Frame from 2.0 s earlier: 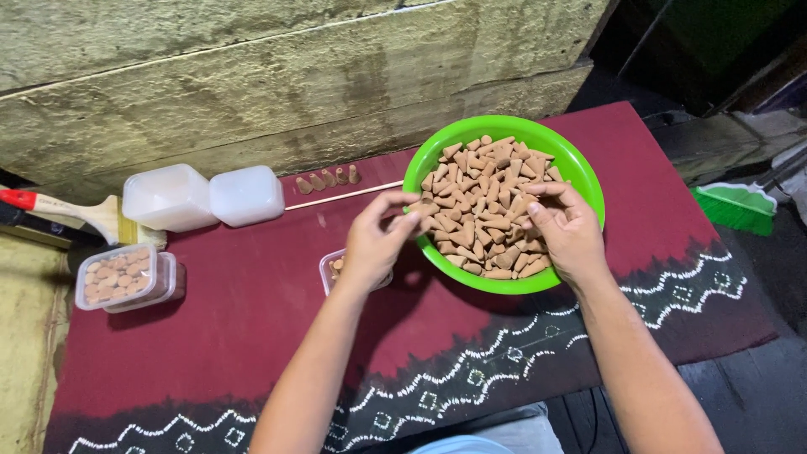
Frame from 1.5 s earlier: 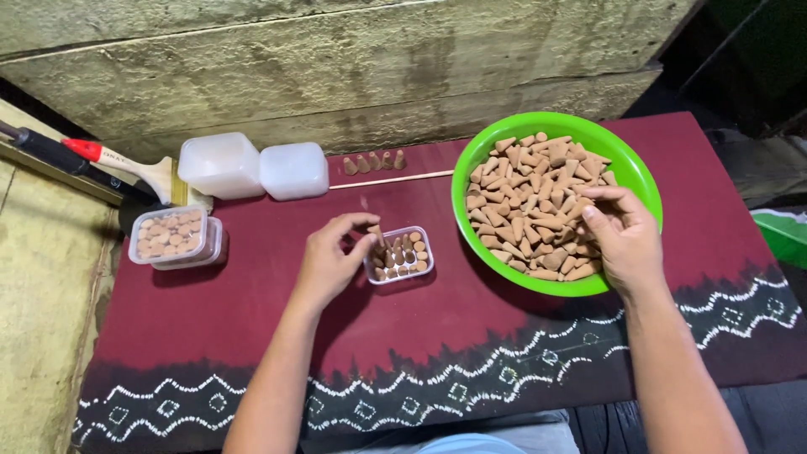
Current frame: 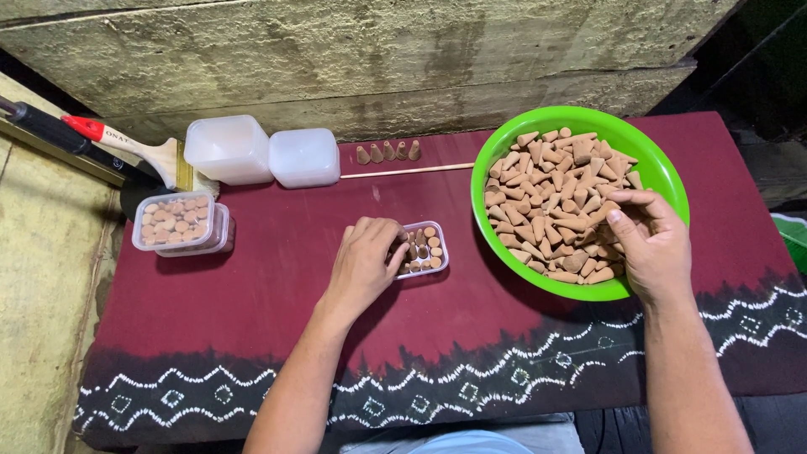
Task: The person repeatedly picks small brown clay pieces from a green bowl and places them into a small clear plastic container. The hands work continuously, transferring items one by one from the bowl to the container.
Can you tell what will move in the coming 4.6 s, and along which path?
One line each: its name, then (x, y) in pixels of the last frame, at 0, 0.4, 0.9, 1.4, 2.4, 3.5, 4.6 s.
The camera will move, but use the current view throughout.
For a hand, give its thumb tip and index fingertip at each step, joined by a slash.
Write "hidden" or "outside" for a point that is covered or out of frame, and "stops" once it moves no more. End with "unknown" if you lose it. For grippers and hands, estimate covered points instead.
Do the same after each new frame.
left hand: (406, 246)/(400, 243) (406, 247)/(399, 244) (407, 247)/(401, 243) (404, 247)/(401, 238) (401, 233)/(382, 254) (528, 200)/(525, 190) (523, 195)/(522, 165)
right hand: (607, 212)/(613, 197) (609, 212)/(612, 197) (609, 212)/(612, 197) (609, 212)/(613, 198) (612, 211)/(624, 201) (529, 273)/(530, 218) (529, 255)/(528, 212)

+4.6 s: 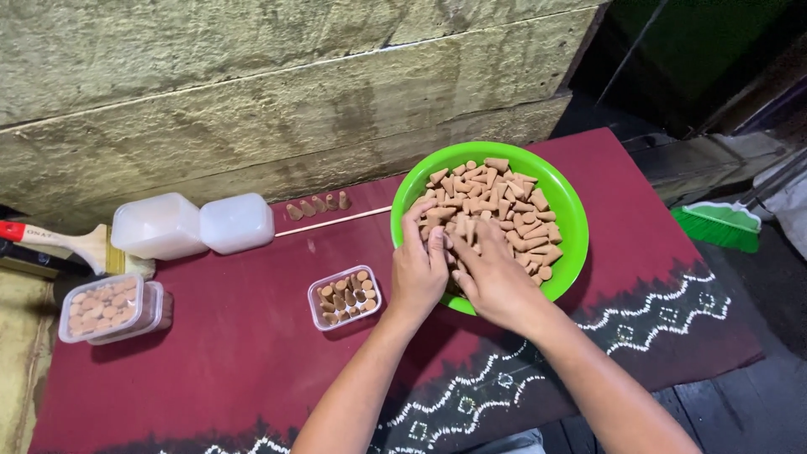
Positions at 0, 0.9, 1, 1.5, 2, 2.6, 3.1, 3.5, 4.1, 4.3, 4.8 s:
brown clay cone: hidden (425, 223) (426, 218) (442, 206) (458, 211) (447, 210) stops
brown clay cone: hidden hidden (482, 192) (482, 204) (478, 216) hidden hidden hidden hidden hidden hidden
left hand: (433, 225)/(429, 198) (432, 228)/(430, 205) (429, 225)/(428, 205) (441, 206)/(441, 186) (451, 212)/(459, 189) (435, 207)/(445, 185) (437, 212)/(446, 190) stops
right hand: (456, 277)/(450, 238) (485, 196)/(484, 189) (491, 192)/(491, 184) (491, 195)/(475, 185) (481, 215)/(477, 195) (512, 185)/(506, 165) (555, 221)/(550, 208) (536, 243)/(539, 229) (491, 209)/(497, 182) (471, 246)/(471, 212) (525, 208)/(515, 206)

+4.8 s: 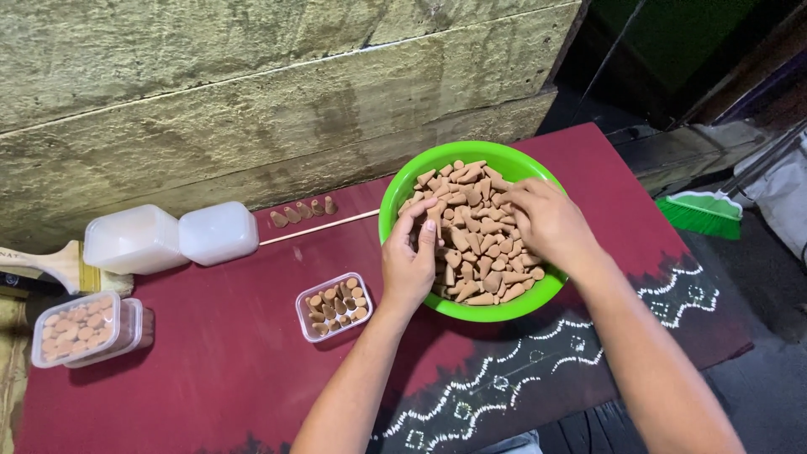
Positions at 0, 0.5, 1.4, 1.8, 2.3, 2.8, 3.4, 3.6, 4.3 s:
brown clay cone: (436, 217) (435, 216) (435, 215) (436, 216) (435, 217) (437, 217) (445, 221) (450, 221) (455, 225)
left hand: (425, 218)/(433, 195) (427, 219)/(433, 195) (429, 216)/(436, 194) (430, 216)/(437, 194) (426, 218)/(434, 195) (428, 217)/(437, 195) (439, 220)/(449, 198) (442, 221)/(453, 199) (451, 225)/(459, 204)
right hand: (513, 207)/(503, 206) (506, 204)/(499, 201) (511, 181)/(499, 174) (504, 204)/(481, 191) (491, 179)/(492, 167) (490, 182)/(492, 173) (474, 222)/(470, 202) stops

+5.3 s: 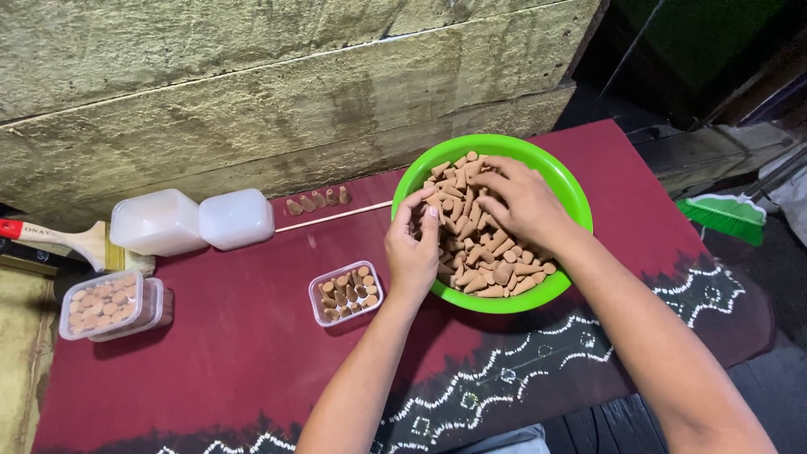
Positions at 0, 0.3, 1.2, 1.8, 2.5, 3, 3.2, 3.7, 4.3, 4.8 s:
brown clay cone: (434, 206) (434, 206) (431, 205) (434, 204) (456, 211) (412, 206) (412, 207) (410, 206) (427, 207) (433, 205)
brown clay cone: hidden hidden hidden (467, 210) (489, 206) hidden hidden hidden hidden hidden
left hand: (431, 206)/(429, 185) (431, 206)/(431, 186) (428, 205)/(428, 185) (432, 206)/(431, 186) (450, 210)/(453, 189) (409, 213)/(405, 192) (407, 211)/(403, 191) (402, 210)/(399, 192) (423, 209)/(420, 191) (429, 207)/(430, 188)
right hand: (480, 200)/(474, 181) (508, 192)/(500, 176) (487, 262)/(480, 232) (471, 211)/(472, 205) (492, 216)/(489, 192) (477, 213)/(467, 194) (436, 272)/(425, 246) (496, 202)/(491, 196) (463, 227)/(463, 223) (495, 208)/(489, 185)

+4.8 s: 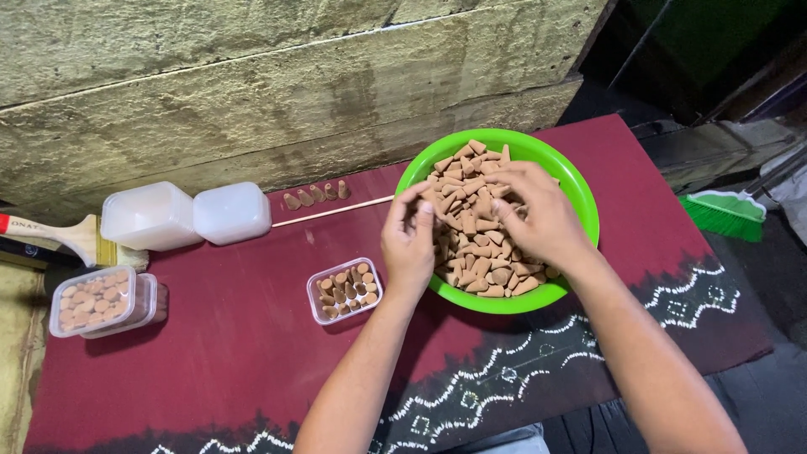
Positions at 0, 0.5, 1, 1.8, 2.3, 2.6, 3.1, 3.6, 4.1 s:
brown clay cone: (431, 201) (410, 201) (414, 200) (421, 197) (426, 199) (427, 199) (444, 204) (439, 202) (437, 201)
left hand: (426, 203)/(428, 183) (399, 204)/(396, 184) (401, 200)/(399, 180) (416, 200)/(416, 180) (419, 200)/(420, 180) (422, 198)/(424, 178) (432, 203)/(437, 183) stops
right hand: (495, 204)/(488, 181) (480, 237)/(475, 213) (481, 208)/(467, 195) (476, 257)/(464, 262) (477, 238)/(473, 230) (465, 256)/(459, 240) (496, 211)/(485, 196) (474, 257)/(474, 248) (525, 216)/(516, 190)

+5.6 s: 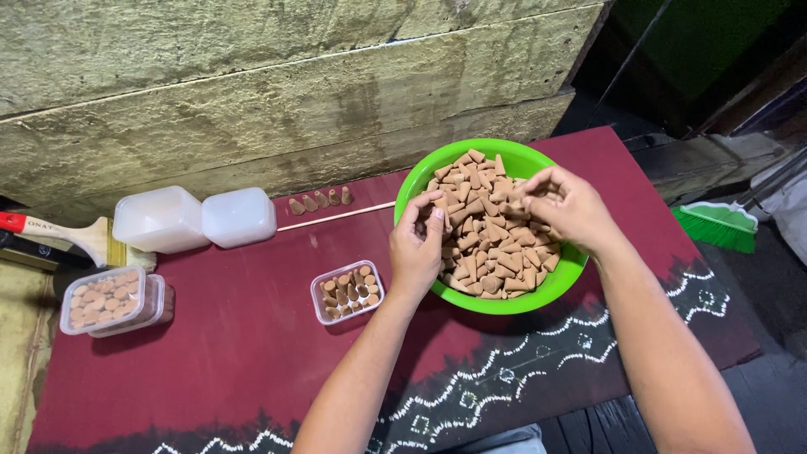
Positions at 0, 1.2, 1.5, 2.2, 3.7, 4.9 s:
right hand: (527, 210)/(528, 185) (492, 182)/(478, 160) (451, 225)/(450, 207) (517, 237)/(503, 227) (479, 180)/(470, 178) (482, 212)/(469, 209)

